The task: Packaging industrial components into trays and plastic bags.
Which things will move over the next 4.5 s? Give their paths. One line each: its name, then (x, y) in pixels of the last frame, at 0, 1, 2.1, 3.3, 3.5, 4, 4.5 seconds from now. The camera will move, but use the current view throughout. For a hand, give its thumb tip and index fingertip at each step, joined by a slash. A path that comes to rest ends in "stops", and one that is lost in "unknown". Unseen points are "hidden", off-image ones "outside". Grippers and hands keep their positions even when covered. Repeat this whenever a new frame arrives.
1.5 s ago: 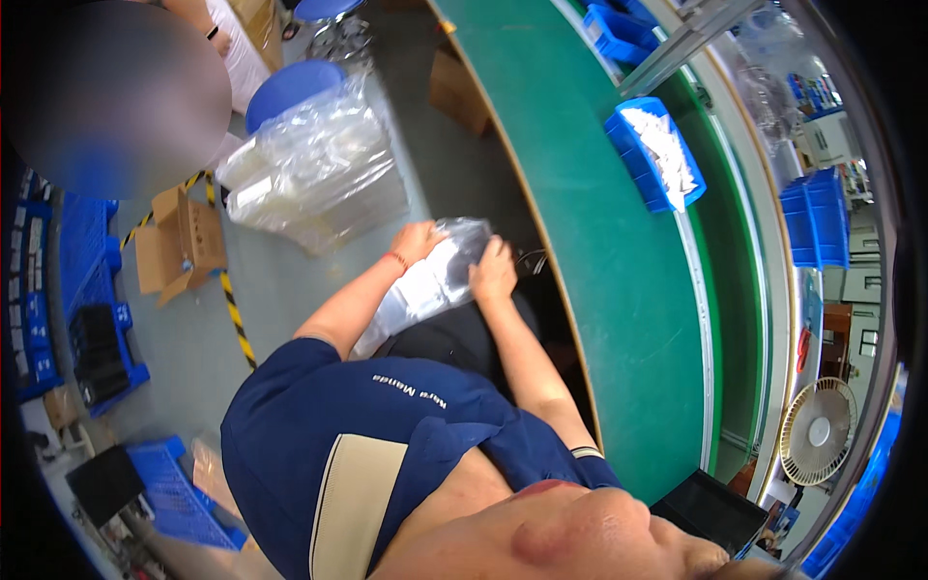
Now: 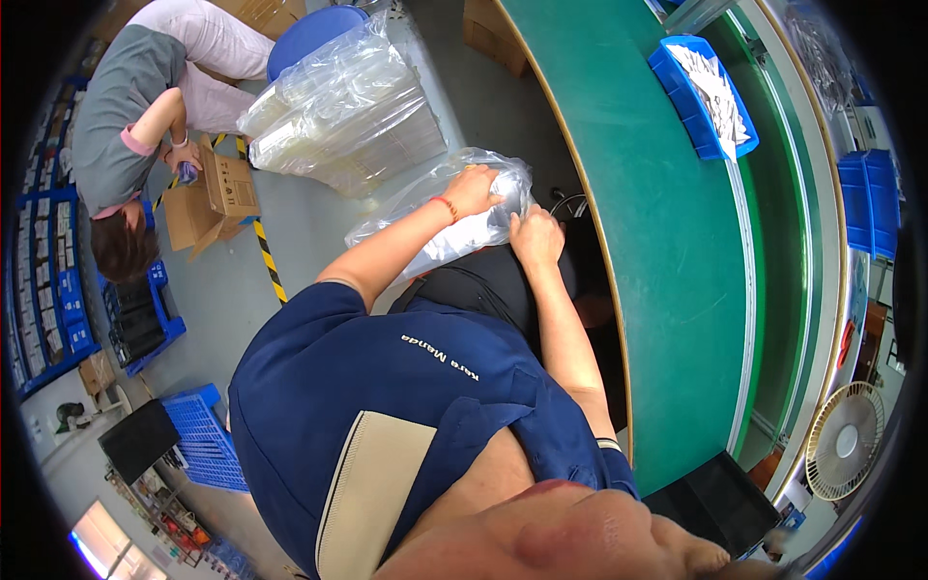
single clear plastic tray: hidden hidden (506, 202) (744, 264) (753, 289) (765, 326) (765, 326)
stack of clear plastic trays: hidden hidden (470, 206) (438, 144) (509, 141) (677, 235) (757, 226)
left hand: (503, 198)/(496, 177) (491, 202)/(480, 196) (485, 208)/(490, 212) (415, 138)/(436, 107) (490, 123)/(523, 102) (702, 228)/(710, 215) (673, 214)/(682, 190)
right hand: (514, 216)/(532, 217) (469, 234)/(474, 218) (518, 211)/(520, 216) (738, 281)/(749, 283) (746, 300)/(756, 315) (697, 273)/(722, 221) (772, 235)/(764, 228)

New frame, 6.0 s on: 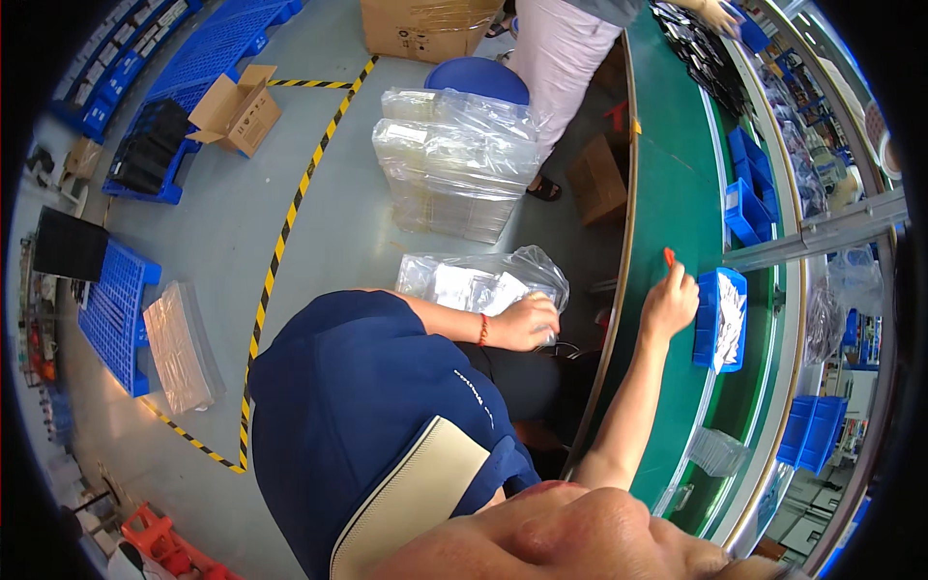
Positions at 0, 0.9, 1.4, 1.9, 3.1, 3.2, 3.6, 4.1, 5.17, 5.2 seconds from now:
clear plastic bag of trays: (478, 290) (498, 302) (486, 293) (472, 284) (503, 276) stops
orange-handled scissors: (670, 260) (681, 229) stops
stack of clear plastic trays: hidden hidden (523, 301) (512, 296) (577, 364) (600, 377) (701, 398) (710, 393) (726, 397) (726, 397)
left hand: (550, 333)/(553, 331) (534, 304)/(538, 284) (540, 294)/(537, 297) (516, 285)/(524, 275) (593, 350)/(618, 352) (627, 368)/(649, 369) (700, 396)/(705, 368) (716, 387)/(716, 371) (697, 307)/(694, 277) (697, 305)/(697, 276)
right hand: (675, 273)/(676, 266) (542, 318)/(561, 330) (527, 315)/(522, 297) (521, 305)/(515, 296) (569, 382)/(624, 348) (598, 397)/(644, 371) (707, 410)/(698, 403) (712, 426)/(701, 417) (677, 405)/(708, 413) (674, 404)/(706, 412)

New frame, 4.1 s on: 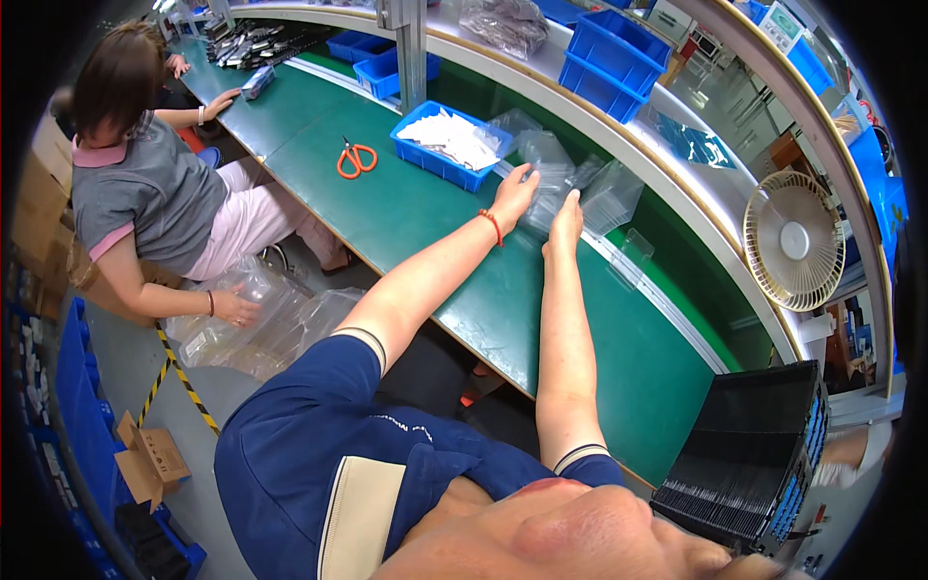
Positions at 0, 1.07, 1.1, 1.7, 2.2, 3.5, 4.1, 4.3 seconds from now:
clear plastic bag of trays: (331, 316) (331, 316) (331, 316) (347, 356) (345, 359) (352, 354) (336, 364) (336, 364)
stack of clear plastic trays: (542, 181) (555, 163) stops
short stack of clear plastic trays: hidden hidden hidden hidden hidden (345, 371) (340, 342) (357, 337)
left hand: (536, 173)/(526, 165) (408, 179)/(395, 165) (405, 179)/(393, 163) (342, 342)/(344, 328) (353, 365)/(345, 340) (344, 360)/(353, 351) (326, 344)/(336, 330) (337, 336)/(353, 317)
right hand: (576, 192)/(568, 199) (533, 224)/(554, 193) (530, 227)/(552, 195) (398, 306)/(390, 291) (371, 379)/(364, 362) (373, 379)/(374, 371) (363, 366)/(367, 332) (364, 358)/(367, 323)

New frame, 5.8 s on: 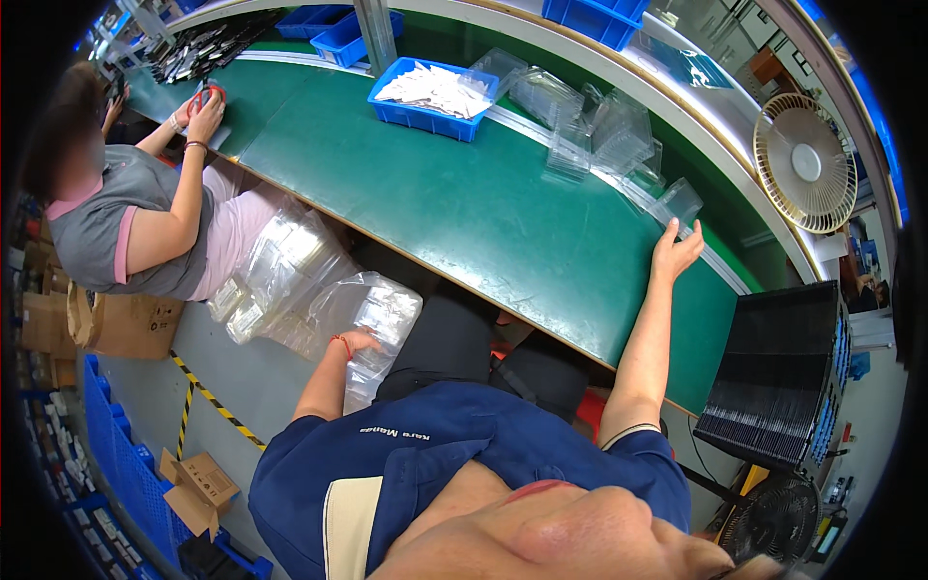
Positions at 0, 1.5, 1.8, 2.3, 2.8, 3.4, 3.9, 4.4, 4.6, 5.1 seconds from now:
clear plastic bag of trays: (365, 331) (368, 330) (367, 330) (357, 374) (357, 374) (371, 336) (375, 346) (377, 332) (373, 330) (378, 322)
stack of clear plastic trays: hidden (381, 319) (380, 316) (362, 321) (661, 271) (699, 221) stops
left hand: (382, 351)/(374, 333) (375, 353)/(365, 329) (361, 348)/(353, 320) (340, 339)/(336, 279) (440, 287)/(437, 247) (361, 334)/(354, 331) (360, 368)/(360, 344) (358, 374)/(357, 349) (363, 376)/(361, 351) (366, 365)/(364, 344)
right hand: (674, 220)/(697, 221) (542, 115)/(538, 108) (537, 118)/(531, 109) (448, 290)/(433, 216) (658, 274)/(666, 247) (731, 211)/(718, 215) (723, 255)/(717, 259) (707, 250)/(720, 257) (703, 239)/(717, 245) (705, 242)/(720, 248)

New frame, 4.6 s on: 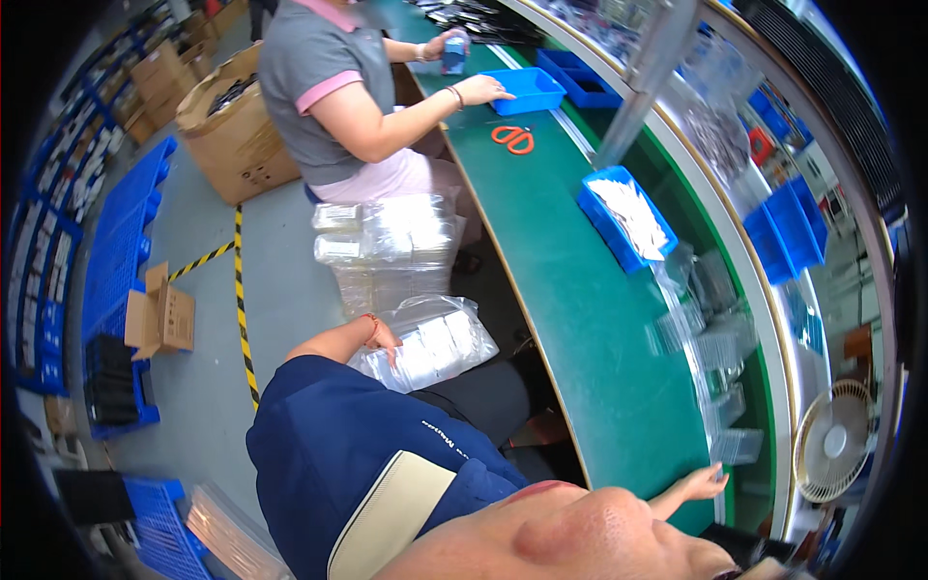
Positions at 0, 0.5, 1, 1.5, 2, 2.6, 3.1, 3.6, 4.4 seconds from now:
clear plastic bag of trays: (428, 344) (437, 341) (431, 334) (460, 357) (460, 357) (460, 357) (444, 341) (424, 323) (410, 321)
stack of clear plastic trays: hidden hidden (420, 348) (481, 294) (632, 406) (702, 515) (742, 465) (749, 450) (749, 450)
left hand: (392, 370)/(403, 350) (401, 365)/(410, 347) (400, 359)/(408, 340) (456, 277)/(474, 255) (629, 374)/(641, 370) (648, 424)/(654, 425) (456, 327)/(457, 328) (386, 351)/(378, 344) (344, 348)/(351, 339)
right hand: (721, 464)/(727, 474) (719, 468)/(727, 479) (717, 465)/(726, 476) (686, 419)/(708, 423) (637, 441)/(652, 403) (696, 551)/(691, 540) (755, 471)/(748, 462) (738, 484)/(732, 484) (711, 460)/(719, 467)

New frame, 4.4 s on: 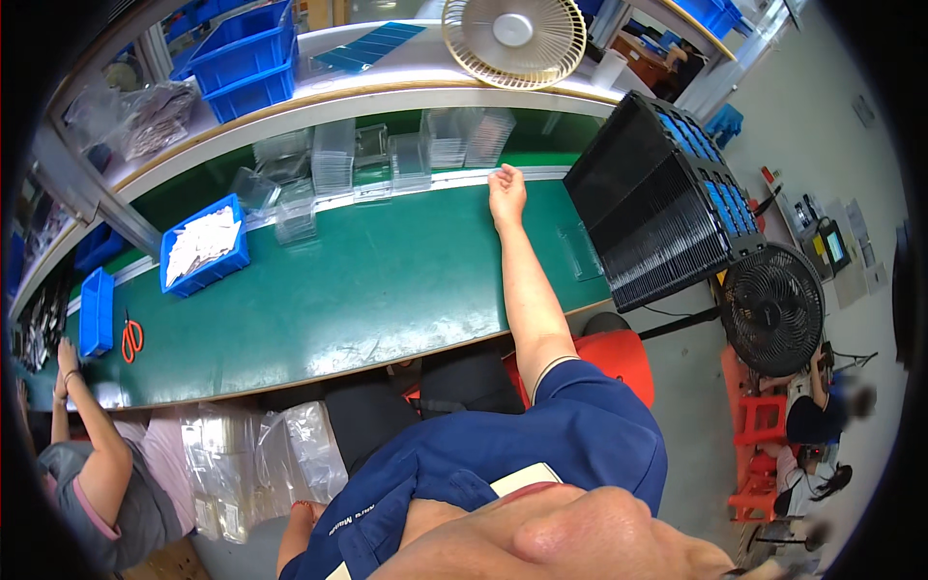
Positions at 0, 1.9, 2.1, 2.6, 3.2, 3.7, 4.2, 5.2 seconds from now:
clear plastic bag of trays: (304, 457) (336, 463) (337, 451) (333, 460) (296, 469) (296, 469) (309, 463) (324, 461)
stack of clear plastic trays: hidden hidden hidden (337, 477) (236, 468) (350, 425) (418, 148) (346, 181)
single clear plastic tray: (580, 251) (543, 184) (544, 169) (544, 180) (543, 197) stops
left hand: (333, 521)/(326, 512) (340, 514)/(339, 512) (344, 499)/(341, 499) (350, 503)/(344, 493) (256, 483)/(254, 447) (335, 420)/(366, 396) (284, 451)/(290, 452) (340, 502)/(340, 503)
right hand: (490, 175)/(502, 166) (526, 187)/(549, 174) (528, 176)/(550, 166) unknown

